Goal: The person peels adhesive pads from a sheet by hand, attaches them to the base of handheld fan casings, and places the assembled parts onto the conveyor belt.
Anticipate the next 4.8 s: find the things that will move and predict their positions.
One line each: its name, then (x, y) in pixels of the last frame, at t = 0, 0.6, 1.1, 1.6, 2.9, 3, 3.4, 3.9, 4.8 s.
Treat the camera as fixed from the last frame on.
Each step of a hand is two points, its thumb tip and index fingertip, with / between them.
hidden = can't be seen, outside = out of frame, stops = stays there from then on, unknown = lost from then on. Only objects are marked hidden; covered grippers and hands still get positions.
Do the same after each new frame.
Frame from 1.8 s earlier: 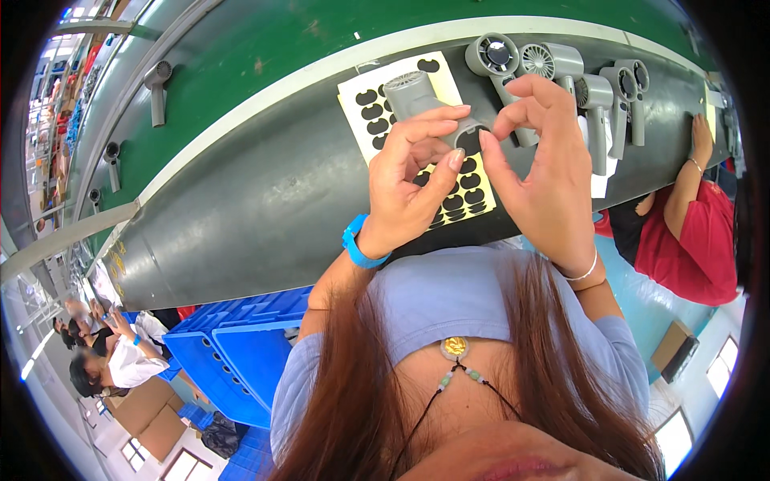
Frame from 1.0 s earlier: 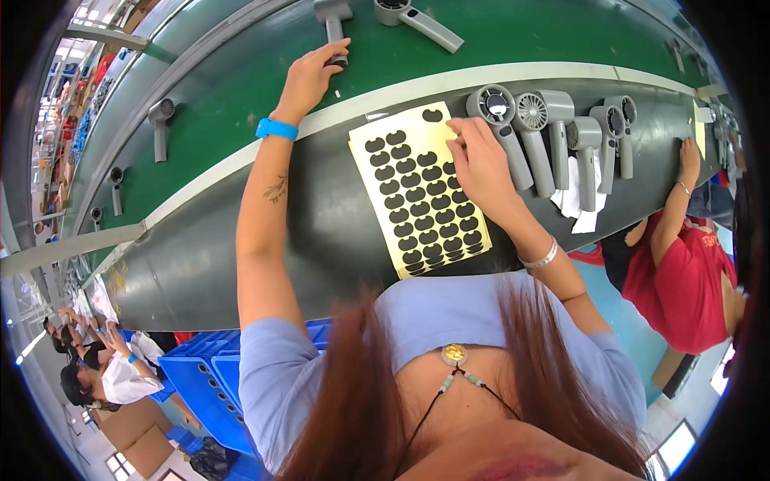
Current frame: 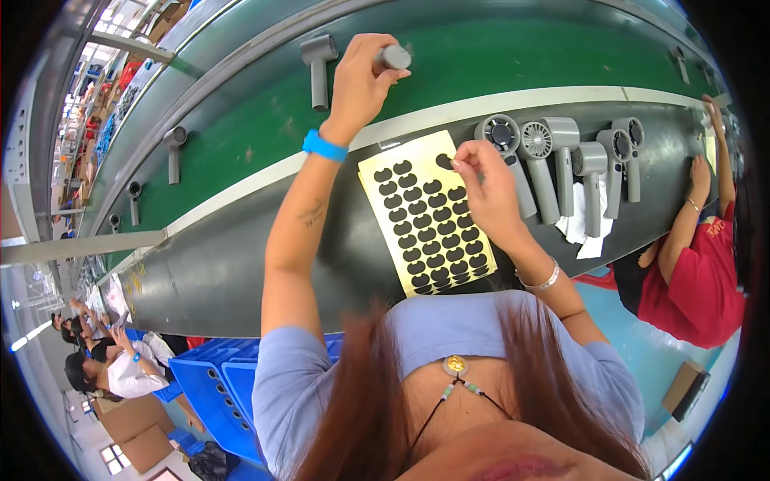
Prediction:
gray handheld fan casing: (387, 58) (352, 136) (297, 206) (311, 209) (382, 211) (380, 211) (377, 214) (376, 215) (374, 224)
black oval adhesive pad: (445, 161) (426, 149) hidden hidden (431, 152) stops
black oval adhesive pad: hidden hidden (406, 164) (409, 163) (427, 219) stops
left hand: (401, 74)/(397, 51) (377, 138)/(333, 117) (336, 200)/(283, 191) (363, 208)/(315, 190) (424, 232)/(415, 194) stops
right hand: (458, 162)/(461, 159) (434, 148)/(440, 133) (415, 160)/(419, 154) (419, 160)/(422, 156) (449, 217)/(468, 190) (448, 216)/(468, 191) stops

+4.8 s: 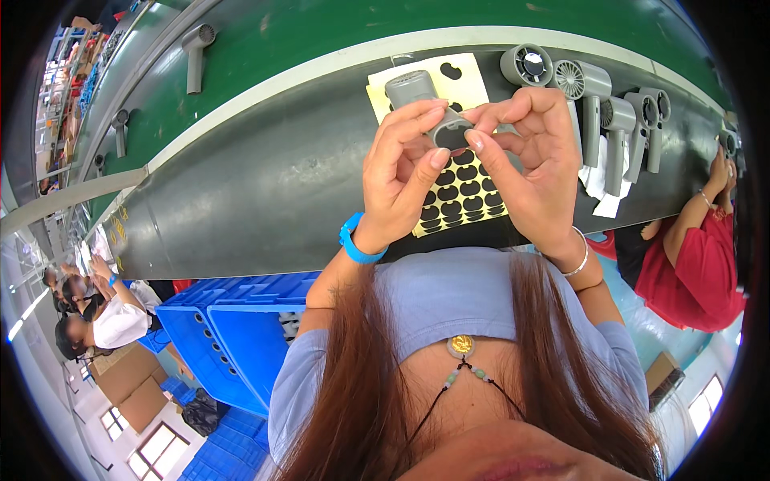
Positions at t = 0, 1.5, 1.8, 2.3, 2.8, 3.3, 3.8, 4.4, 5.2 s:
gray handheld fan casing: (423, 100) outside outside outside stops
gray handheld fan casing: (529, 71) (529, 71) (529, 71) (529, 71) (541, 87) (494, 64) (412, 89) outside outside
black oval adhesive pad: (454, 137) (401, 46) outside hidden hidden hidden hidden hidden hidden
black oval adhesive pad: hidden (454, 110) (454, 110) (451, 112) (513, 195) (562, 152) (503, 131) (538, 145) (612, 186)
left hand: (440, 153)/(439, 111) (418, 50)/(399, 29) outside (427, 109)/(432, 99) (519, 148)/(539, 135) (496, 104)/(509, 79) (442, 135)/(417, 86) outside (558, 129)/(578, 118)
right hand: (476, 138)/(502, 110) (468, 118)/(475, 107) (479, 109)/(480, 99) (462, 109)/(466, 105) (515, 193)/(523, 190) (566, 156)/(580, 144) (519, 138)/(537, 115) (536, 159)/(539, 153) (609, 191)/(620, 186)

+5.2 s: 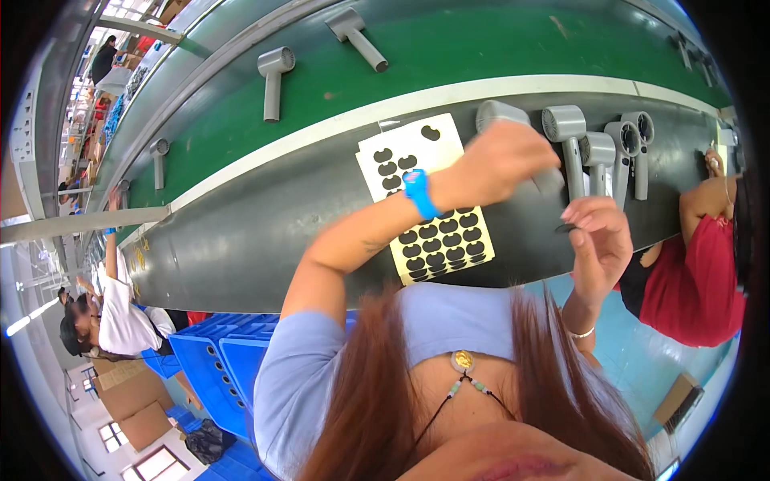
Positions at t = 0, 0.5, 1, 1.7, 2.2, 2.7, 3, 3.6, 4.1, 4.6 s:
gray handheld fan casing: (356, 36) (356, 36) (342, 44) (314, 56) (338, 26) (298, 94) stops
gray handheld fan casing: (515, 132) (325, 148) (277, 194) (281, 189) (274, 191) (336, 189) (376, 181) (403, 166) stops
black oval adhesive pad: (565, 227) (373, 25) (279, 2) (274, 22) (318, 32) (412, 131) (448, 192) (435, 197) stops
left hand: (530, 175)/(547, 162) (363, 151)/(325, 123) (310, 198)/(274, 189) (324, 200)/(289, 189) (316, 189)/(282, 177) (365, 187)/(331, 166) (399, 187)/(381, 158) (405, 191)/(411, 163) (426, 208)/(425, 174) (430, 214)/(427, 172)
right hand: (569, 231)/(581, 224) (399, 60)/(376, 33) (325, 55)/(297, 17) (320, 63)/(289, 26) (380, 39)/(331, 41) (443, 128)/(441, 116) (477, 191)/(475, 180) (462, 194)/(467, 167) (454, 202)/(463, 175) (456, 199)/(469, 173)

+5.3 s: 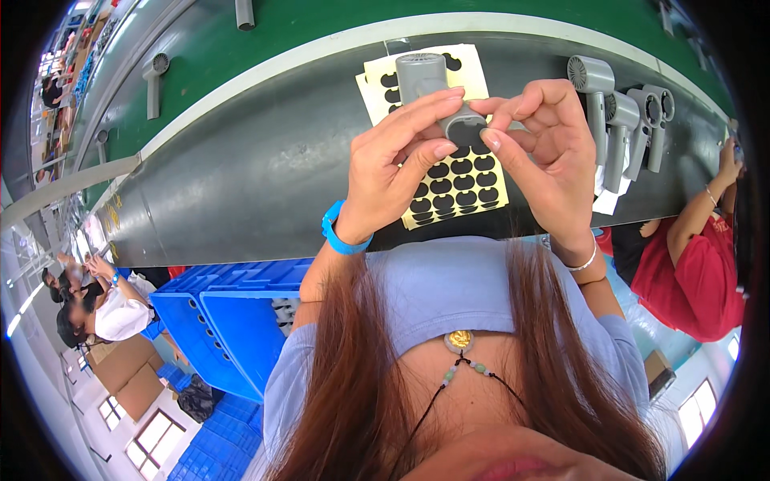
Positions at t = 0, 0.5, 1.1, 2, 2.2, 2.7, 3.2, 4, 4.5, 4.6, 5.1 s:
gray handheld fan casing: (433, 91) (442, 88) (441, 88) (448, 91) (450, 92) (456, 93) (479, 91) (440, 92) (427, 67) (424, 63) (413, 45)
black oval adhesive pad: (467, 131) (477, 130) (477, 130) (481, 136) (483, 138) (492, 142) (509, 138) hidden hidden hidden (385, 84)
left hand: (449, 144)/(456, 101) (454, 142)/(459, 103) (445, 133)/(460, 100) (455, 137)/(461, 103) (457, 136)/(461, 104) (462, 137)/(468, 106) (441, 130)/(449, 99) (403, 118)/(390, 91) (362, 116)/(353, 90) (362, 113)/(355, 89) (391, 96)/(376, 71)
right hand: (492, 134)/(514, 107) (493, 134)/(517, 103) (494, 133)/(523, 97) (492, 134)/(523, 99) (495, 137)/(521, 99) (506, 134)/(535, 100) (485, 136)/(505, 111) unknown

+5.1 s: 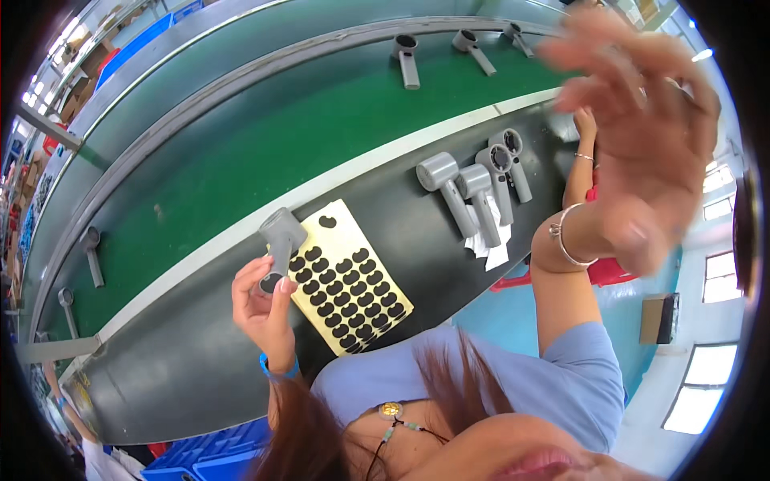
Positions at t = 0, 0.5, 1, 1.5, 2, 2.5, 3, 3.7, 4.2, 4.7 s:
gray handheld fan casing: (280, 244) (267, 229) (255, 179) (242, 159) (242, 101) (228, 143) stops
gray handheld fan casing: (446, 186) (446, 186) (446, 186) (446, 186) (446, 186) (446, 186) (446, 186) (445, 173) (383, 204) (332, 288)
black oval adhesive pad: (271, 283) (265, 247) (260, 206) (256, 179) (256, 135) (249, 171) stops
black oval adhesive pad: hidden hidden hidden hidden hidden hidden hidden (501, 258) (464, 249) (385, 311)
left hand: (284, 278)/(267, 263) (283, 279)/(260, 261) (299, 222)/(278, 192) (288, 192)/(276, 166) (269, 142)/(263, 121) (289, 228)/(281, 200) (323, 292)/(296, 248) (454, 224)/(472, 216) (388, 223)/(367, 178) (352, 306)/(343, 284)

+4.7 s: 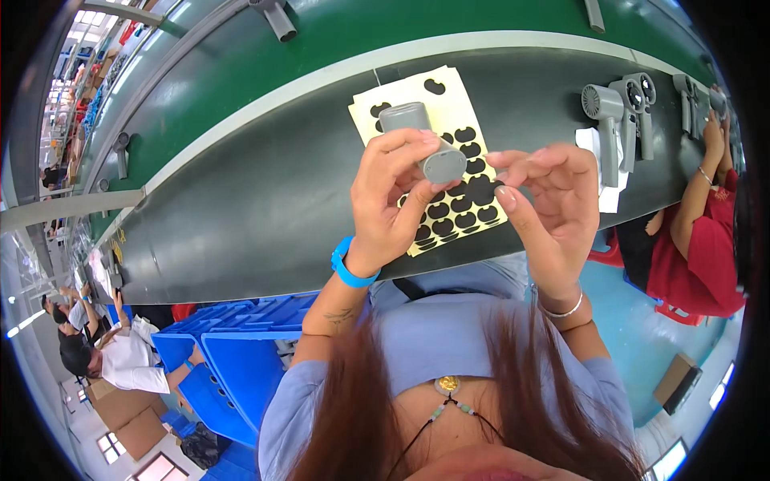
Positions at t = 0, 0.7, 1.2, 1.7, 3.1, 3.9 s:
gray handheld fan casing: (420, 136) (430, 143) (436, 141) (434, 141) (429, 142) outside
black oval adhesive pad: (482, 190) (465, 189) (466, 185) (463, 186) (445, 184) hidden
left hand: (437, 176)/(436, 138) (451, 204)/(449, 160) (451, 201)/(450, 156) (447, 200)/(448, 157) (436, 198)/(436, 158) outside
right hand: (506, 193)/(535, 154) (487, 192)/(512, 162) (488, 191)/(512, 161) (484, 191)/(508, 158) (492, 169)/(522, 136) (504, 151)/(512, 135)

